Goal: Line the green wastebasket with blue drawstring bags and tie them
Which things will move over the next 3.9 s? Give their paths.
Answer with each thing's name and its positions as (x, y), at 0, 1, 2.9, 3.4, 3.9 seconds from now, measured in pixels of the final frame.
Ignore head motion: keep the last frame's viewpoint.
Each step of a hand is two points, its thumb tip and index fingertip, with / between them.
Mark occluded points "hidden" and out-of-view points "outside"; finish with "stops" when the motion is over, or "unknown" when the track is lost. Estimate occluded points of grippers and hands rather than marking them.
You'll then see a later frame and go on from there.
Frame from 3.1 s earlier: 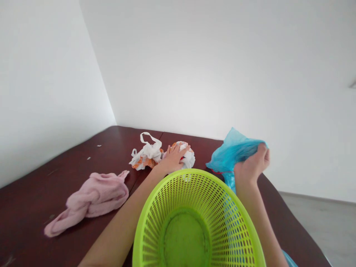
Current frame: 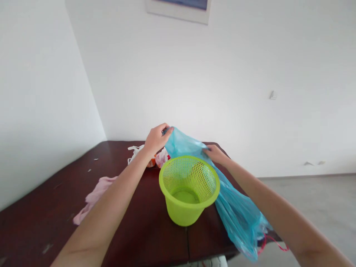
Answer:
blue drawstring bag: (186, 146) (250, 133) (234, 181) (231, 180) (231, 180)
blue drawstring bag: (239, 211) (239, 211) (239, 211) (239, 211) (232, 226)
left hand: (173, 129)/(170, 134) (207, 109)/(203, 117) unknown
right hand: (199, 150)/(205, 155) (350, 96)/(331, 106) (217, 171)/(220, 165) (221, 178)/(221, 171) (232, 238)/(231, 223)

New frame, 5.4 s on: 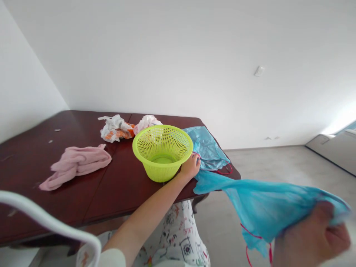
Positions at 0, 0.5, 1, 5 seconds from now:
blue drawstring bag: (273, 208) (206, 212) (186, 213) (173, 157)
left hand: (200, 161)/(201, 160) (203, 207)/(199, 200) unknown
right hand: (282, 186)/(268, 183) (200, 201)/(202, 182) (202, 196)/(198, 200) unknown

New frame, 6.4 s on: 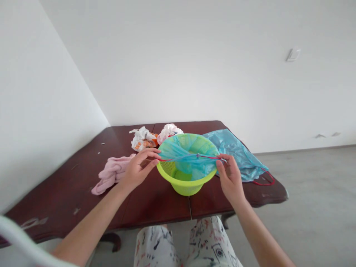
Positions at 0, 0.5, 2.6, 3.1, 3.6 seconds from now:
blue drawstring bag: (189, 156) (185, 158) hidden hidden (177, 161)
right hand: (218, 160)/(217, 159) (204, 183)/(205, 185) unknown

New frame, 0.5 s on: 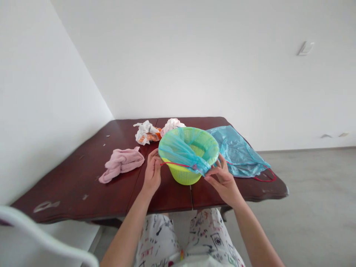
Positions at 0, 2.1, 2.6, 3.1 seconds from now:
blue drawstring bag: (188, 152) hidden hidden (181, 154)

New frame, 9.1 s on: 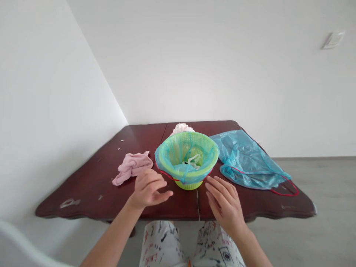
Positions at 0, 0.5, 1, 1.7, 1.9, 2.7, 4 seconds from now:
blue drawstring bag: (187, 156) (186, 154) (182, 157) (185, 155) (187, 148) (174, 164) (182, 203)
white and orange plastic bag with handles: (190, 162) (190, 162) (190, 162) (190, 162) (189, 156) (181, 165) (193, 195)
left hand: (172, 187)/(167, 182) (176, 176)/(179, 178) (182, 177)/(183, 177) (162, 139)/(152, 150) (164, 119)/(158, 134) (142, 181)/(139, 166) (132, 222)/(134, 228)
right hand: (210, 193)/(204, 184) (202, 178)/(199, 177) (204, 179)/(200, 180) (214, 142)/(222, 152) (207, 124)/(219, 134) (231, 178)/(238, 171) (271, 217)/(264, 236)

